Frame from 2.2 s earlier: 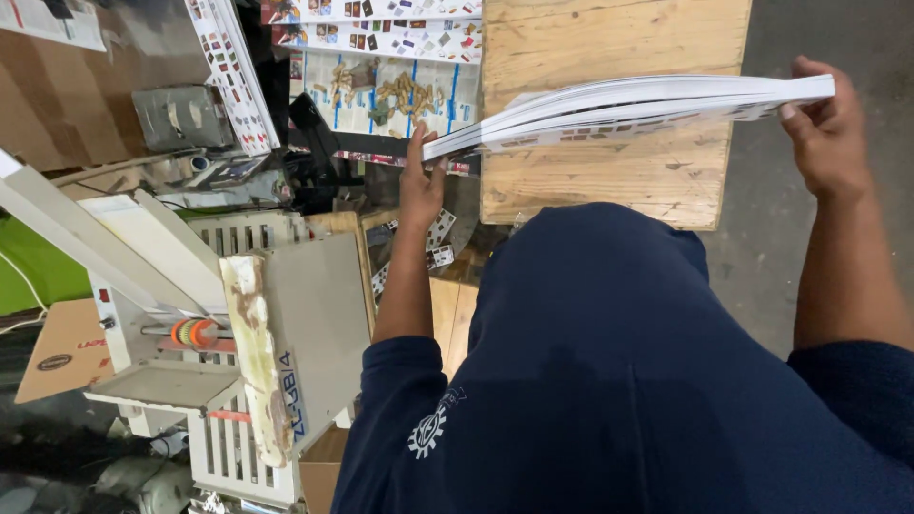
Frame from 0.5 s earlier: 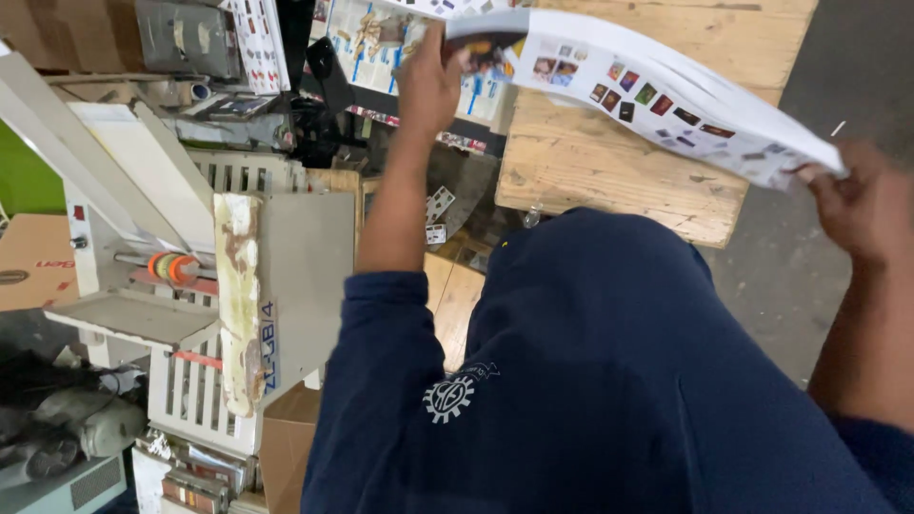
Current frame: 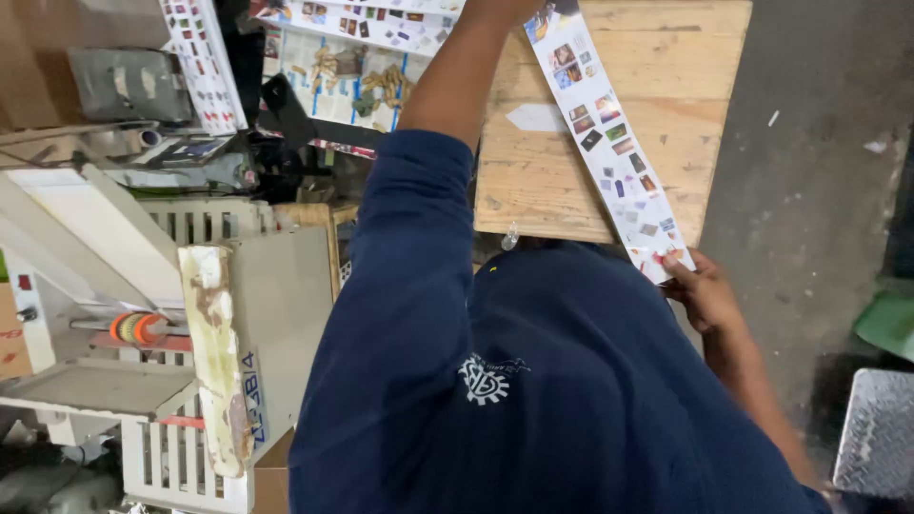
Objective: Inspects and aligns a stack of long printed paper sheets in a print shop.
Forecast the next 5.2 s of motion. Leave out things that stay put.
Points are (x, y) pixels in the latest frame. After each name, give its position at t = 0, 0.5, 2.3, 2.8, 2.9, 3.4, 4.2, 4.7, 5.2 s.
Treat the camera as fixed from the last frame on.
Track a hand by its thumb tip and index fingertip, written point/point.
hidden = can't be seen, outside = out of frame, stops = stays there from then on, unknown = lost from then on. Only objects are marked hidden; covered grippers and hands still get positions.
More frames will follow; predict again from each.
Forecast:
stack of long printed paper strips: (606, 140) (619, 137) (723, 174) (685, 21) outside (565, 15) (555, 101) (559, 95) (563, 102)

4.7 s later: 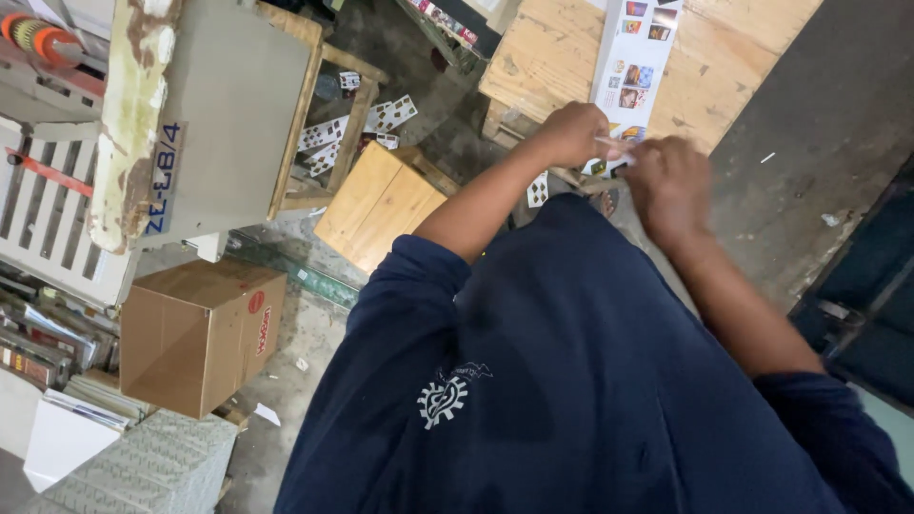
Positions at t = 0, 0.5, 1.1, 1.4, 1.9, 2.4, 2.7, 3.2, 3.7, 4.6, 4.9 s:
stack of long printed paper strips: (643, 36) (646, 43) (646, 9) (637, 3) (643, 1) (628, 19) (632, 13) (623, 44) (634, 32) (633, 49) (634, 56)
left hand: (612, 157)/(599, 149) (616, 143)/(617, 127) (618, 95)/(630, 71) (614, 86)/(620, 47) (627, 121)/(638, 54) (619, 136)/(628, 93) (621, 82)/(638, 26) (633, 94)/(636, 76) (614, 113)/(632, 19) (597, 110)/(630, 21) (597, 101)/outside
right hand: (619, 173)/(629, 151) (622, 161)/(628, 131) (636, 125)/(647, 72) (595, 117)/(633, 50) (641, 141)/(638, 66) (602, 131)/(638, 63) (627, 100)/(632, 22) (626, 154)/(640, 80) (617, 106)/(643, 11) (618, 113)/(648, 28) (613, 118)/(646, 10)

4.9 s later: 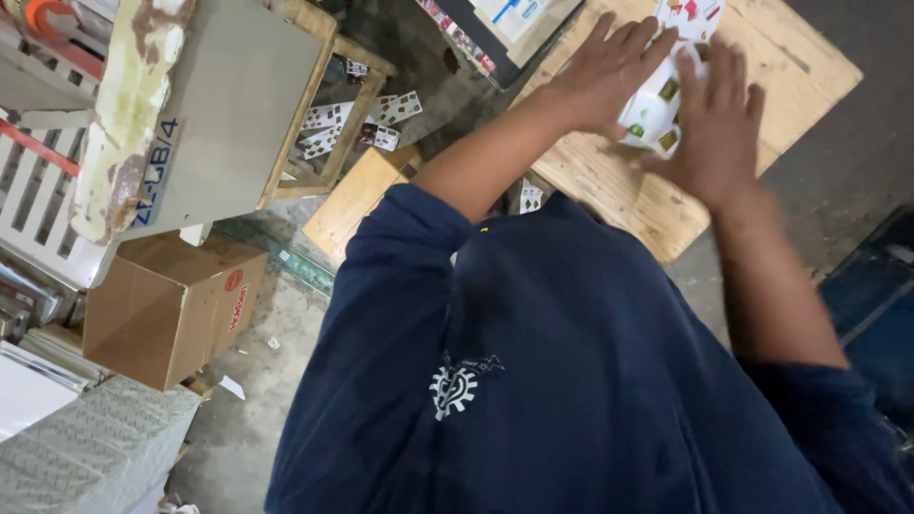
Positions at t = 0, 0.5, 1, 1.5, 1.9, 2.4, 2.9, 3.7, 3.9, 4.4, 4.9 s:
stack of long printed paper strips: (663, 94) (665, 60) (669, 70) (739, 43) (750, 100) (764, 163) (712, 192) (685, 220) (706, 221) (706, 207) (682, 214)
left hand: (615, 129)/(670, 30) (680, 53)/(685, 14) (654, 60)/outside (684, 73)/(688, 68) (683, 136)/(698, 147) (726, 204)/(714, 163) (640, 197)/(629, 204) (616, 210)/(605, 167) (613, 185)/(639, 148) (621, 173)/(638, 150) (623, 191)/(648, 150)
right hand: (631, 156)/(685, 52) (654, 96)/(709, 8) (664, 115)/(707, 13) (693, 128)/(759, 43) (729, 225)/(760, 199) (740, 248)/outside (736, 227)/(879, 216) (709, 237)/(733, 228) (721, 243)/(748, 228) (807, 275)/outside (737, 254)/(881, 223)

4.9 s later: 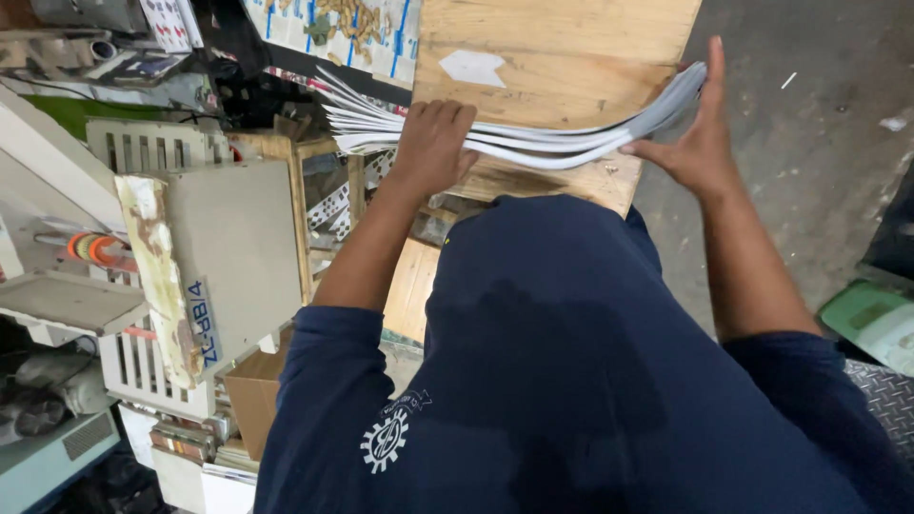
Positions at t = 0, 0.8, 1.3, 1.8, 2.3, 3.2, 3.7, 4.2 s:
stack of long printed paper strips: (536, 146) (559, 110) (566, 93) (558, 96) (568, 92) (539, 93) (537, 102) (537, 114)
left hand: (479, 156)/(468, 115) (390, 143)/(370, 116) (394, 108)/(389, 93) (420, 128)/(410, 116) (393, 141)/(386, 123) (379, 137)/(363, 118) (382, 163)/(354, 118) (387, 158)/(361, 115)
right hand: (627, 147)/(723, 42) (702, 121)/(720, 95) (735, 66)/(736, 56) (712, 60)/(728, 61) (757, 67)/(752, 61) (691, 103)/(722, 80) (690, 135)/(722, 71) (678, 134)/(726, 50)

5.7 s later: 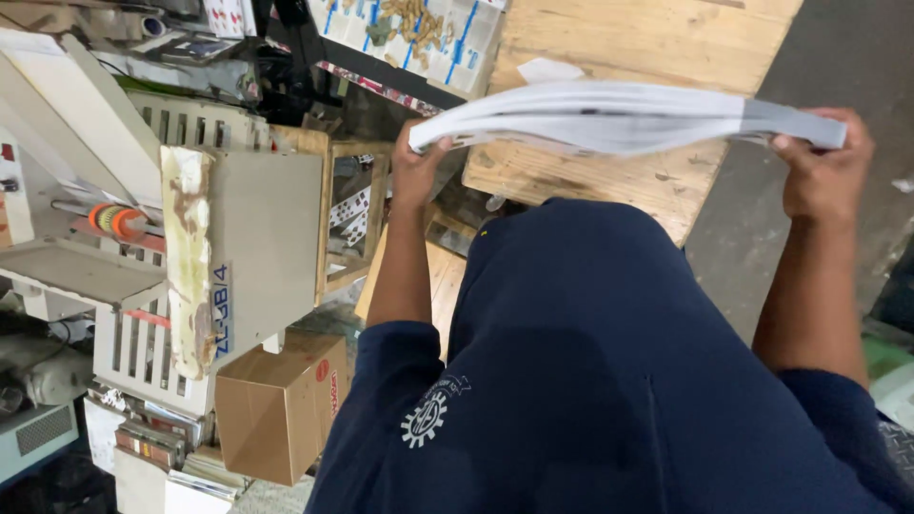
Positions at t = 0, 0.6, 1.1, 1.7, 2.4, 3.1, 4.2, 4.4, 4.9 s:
stack of long printed paper strips: (623, 117) (630, 130) (625, 124) (638, 113) (612, 123) (615, 119) (618, 125) (633, 137) (612, 146)
left hand: (450, 145)/(438, 126) (466, 137)/(449, 119) (462, 133)/(451, 132) (431, 148)/(426, 134) (451, 141)/(424, 77) (443, 142)/(434, 119) (443, 139)/(435, 111) (435, 149)/(435, 131) (443, 145)/(443, 137)
right hand: (774, 145)/(803, 120) (768, 124)/(805, 107) (780, 126)/(782, 120) (816, 144)/(833, 119) (760, 149)/(809, 82) (754, 149)/(789, 124) (760, 158)/(778, 139) (785, 168)/(800, 159) (779, 164)/(746, 151)

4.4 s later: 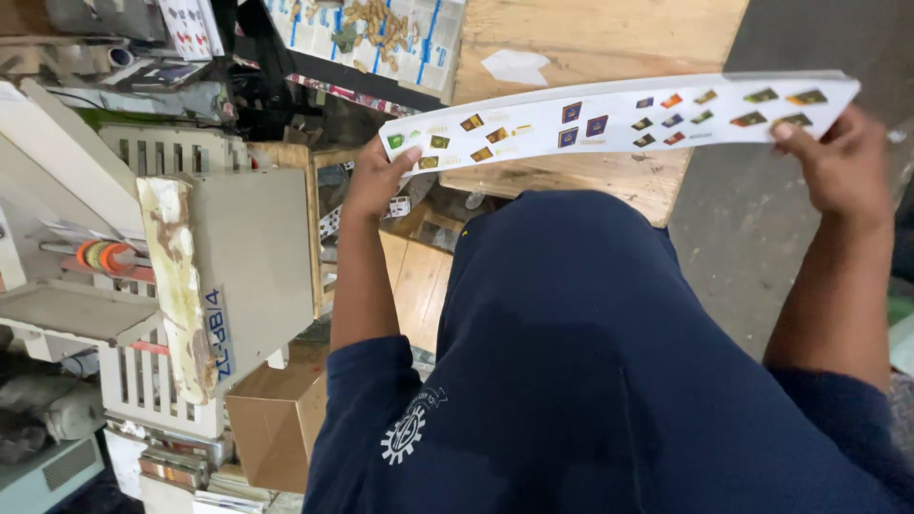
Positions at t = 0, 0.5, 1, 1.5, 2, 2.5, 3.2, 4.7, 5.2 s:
stack of long printed paper strips: (614, 117) (594, 129) (591, 134) (591, 134) (581, 127) (519, 98) (466, 140) (229, 318) (225, 316)
left hand: (415, 155)/(413, 136) (423, 149)/(423, 141) (416, 153)/(425, 155) (425, 154)/(436, 151) (430, 154)/(440, 144) (401, 136)/(414, 132) (370, 192)/(384, 185) (238, 410)/(255, 394) (246, 400)/(263, 392)
right hand: (778, 129)/(794, 118) (770, 126)/(736, 115) (745, 136)/(768, 126) (761, 143)/(760, 133) (769, 129)/(751, 118) (694, 74)/(684, 58) (591, 81)/(605, 54) (212, 236)/(219, 222) (202, 242)/(220, 238)

